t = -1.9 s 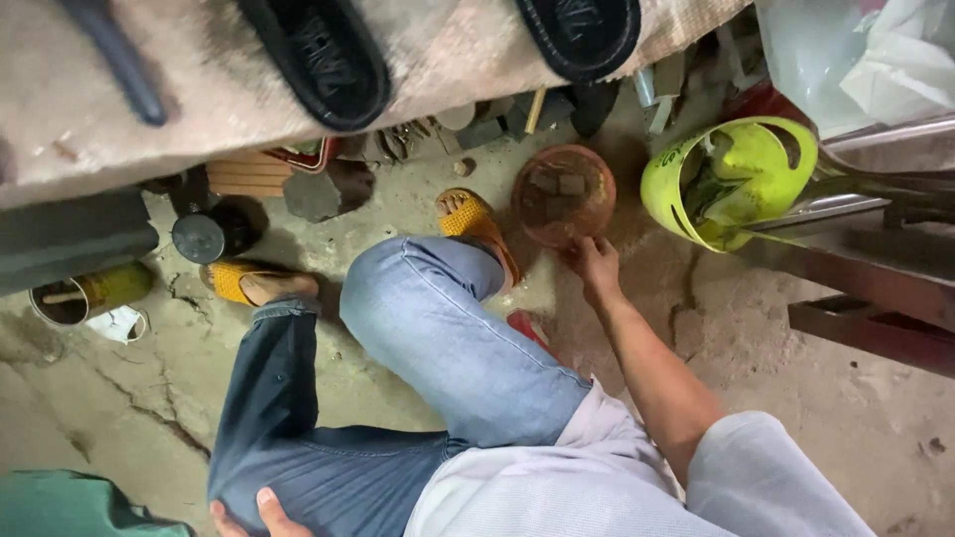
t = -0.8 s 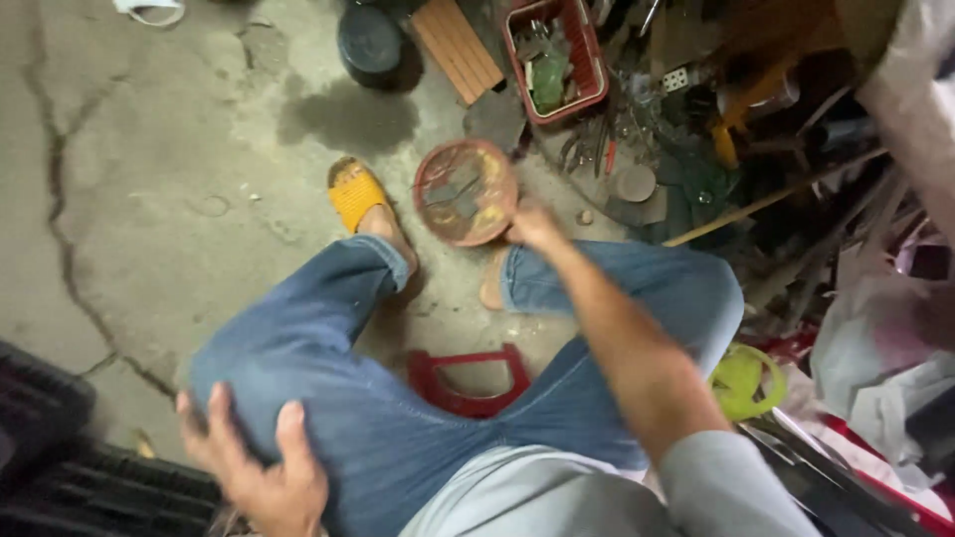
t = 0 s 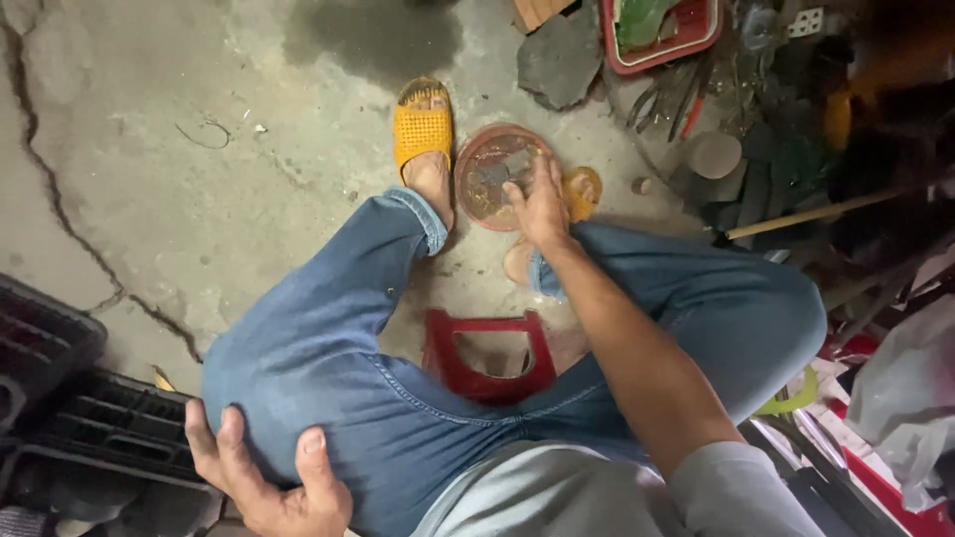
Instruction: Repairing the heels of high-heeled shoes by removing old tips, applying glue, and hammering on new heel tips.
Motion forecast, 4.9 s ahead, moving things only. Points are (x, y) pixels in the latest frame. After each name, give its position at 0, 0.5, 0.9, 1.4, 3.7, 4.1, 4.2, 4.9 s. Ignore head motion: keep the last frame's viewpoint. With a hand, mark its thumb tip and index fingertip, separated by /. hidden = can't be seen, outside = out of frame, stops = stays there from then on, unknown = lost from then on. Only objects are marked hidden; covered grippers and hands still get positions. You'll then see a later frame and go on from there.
round reddish tin lid: (503, 178) (503, 178) (503, 178) (503, 178) (498, 183) (502, 193) (544, 164) (556, 53)
bunch of gray square pieces: (500, 173) (509, 174) (494, 169) (667, 125) hidden hidden hidden hidden
left hand: (314, 434)/(232, 415) (330, 431)/(331, 425) (331, 421)/(267, 399) (317, 419)/(238, 395) unknown
right hand: (507, 183)/(526, 163) (505, 174)/(529, 152) (485, 185)/(495, 153) (667, 125)/(669, 127) (547, 132)/(556, 153) (541, 165)/(544, 166) (595, 146)/(587, 140) (601, 35)/(617, 11)

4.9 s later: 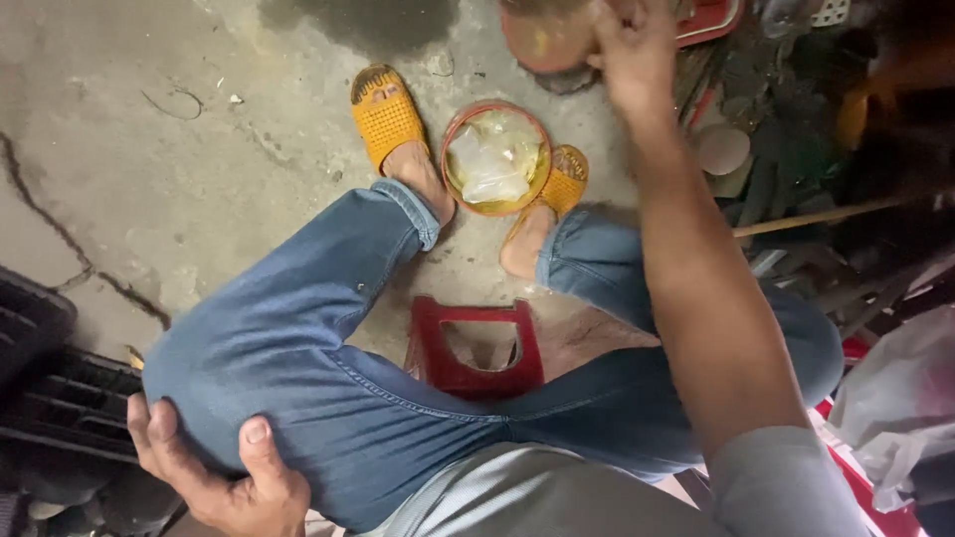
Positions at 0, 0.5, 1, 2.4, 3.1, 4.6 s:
round reddish tin lid: (552, 25) (477, 32) stops
small plastic bag of dark heel tips: (491, 158) (487, 158) (577, 218) outside (310, 250) (406, 323)
clear plastic bag of tan heel tips: hidden hidden (497, 160) (497, 160) (485, 151) (714, 339)
left hand: (258, 424)/(165, 407) (254, 422)/(160, 405) (294, 425)/(232, 413) outside/(483, 523) (283, 275)/(267, 188) (371, 222)/(352, 260)
right hand: (603, 7)/outside (504, 186)/(504, 165) (612, 179)/(611, 170) outside (489, 193)/(480, 179) (826, 376)/(801, 345)

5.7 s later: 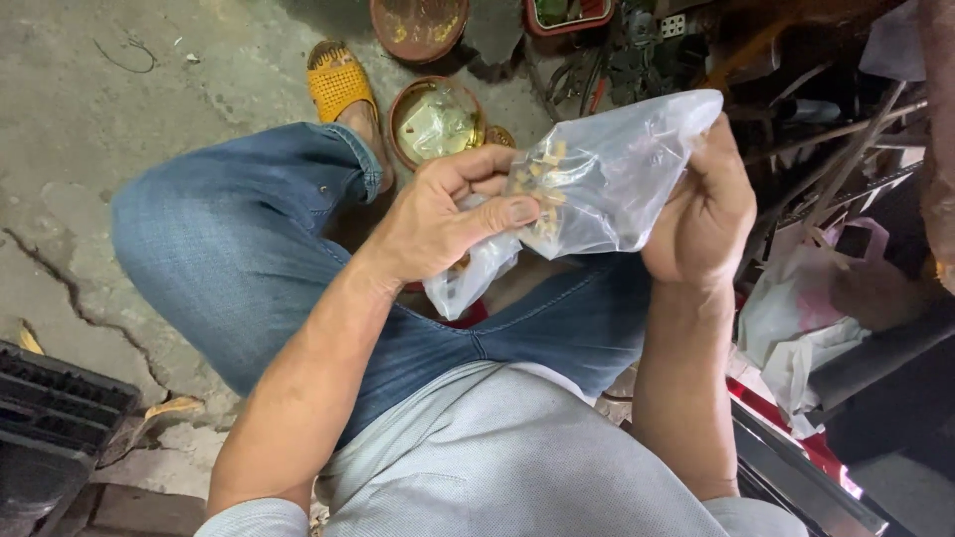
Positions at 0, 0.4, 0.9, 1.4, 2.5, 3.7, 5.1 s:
small plastic bag of dark heel tips: (470, 273) (468, 270) (479, 263) (457, 255) (459, 277) (481, 296) (428, 141)
clear plastic bag of tan heel tips: (604, 179) (615, 179) (604, 169) (573, 182) (576, 224) (579, 239) (458, 107)
left hand: (534, 209)/(550, 172) (531, 198)/(549, 166) (528, 194)/(528, 149) (493, 187)/(485, 166) (486, 201)/(488, 188) (531, 223)/(536, 196) (408, 86)/(403, 84)
right hand: (692, 142)/(687, 124) (726, 135)/(726, 123) (671, 173)/(723, 156) (629, 226)/(641, 222) (615, 236)/(610, 220) (583, 228)/(575, 235) (492, 139)/(490, 132)

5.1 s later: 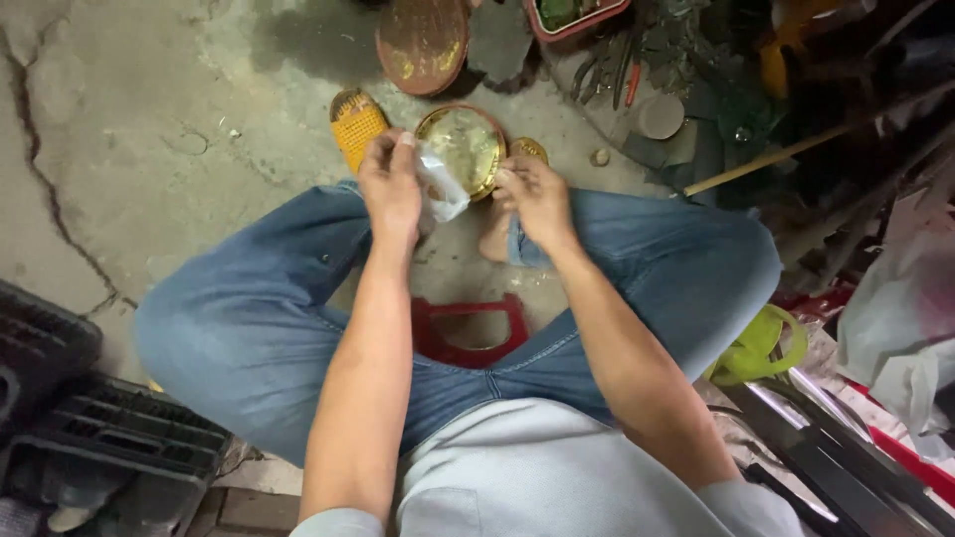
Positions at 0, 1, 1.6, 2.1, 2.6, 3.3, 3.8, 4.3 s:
small tan heel tip: hidden (565, 407) (472, 357) (424, 314) (595, 474) outside outside (466, 376)
small tan heel tip: hidden (591, 374) (836, 255) outside stops
black high-heeled platform sandal: outside outside outside outside (911, 464) (588, 446) (683, 470) hidden
left hand: (410, 137)/(407, 134) (557, 409)/(554, 399) (466, 352)/(474, 348) (423, 315)/(427, 306) (580, 480)/(588, 478) outside outside (457, 392)/(456, 375)
right hand: (502, 172)/(501, 164) (610, 422)/(613, 388) outside outside outside (634, 459)/(607, 382) (763, 523)/(747, 433) outside

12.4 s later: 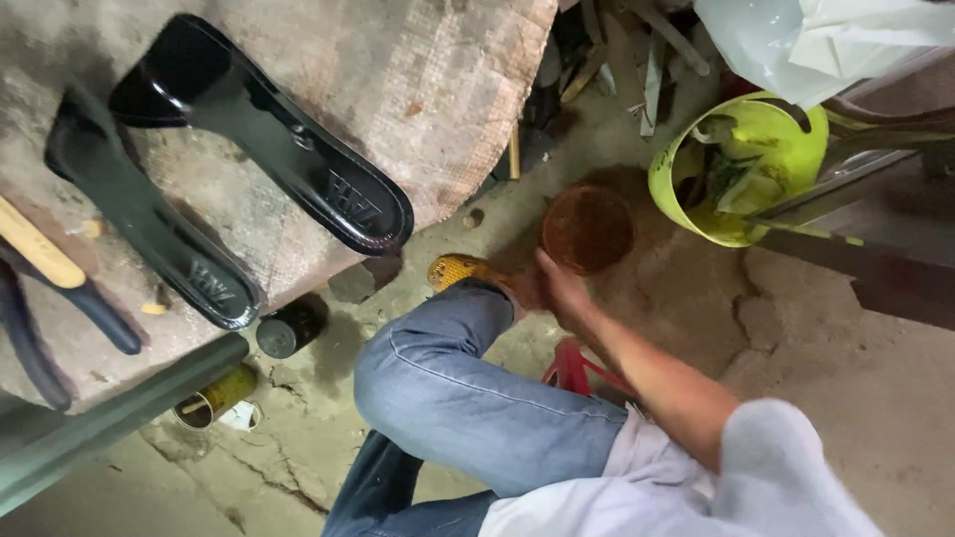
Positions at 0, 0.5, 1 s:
round reddish tin container: (586, 233) (587, 161) (555, 186)
round reddish tin lid: (586, 228) (587, 155) (553, 181)
right hand: (534, 240)/(541, 254) (579, 200)/(593, 204) (505, 281)/(530, 309)

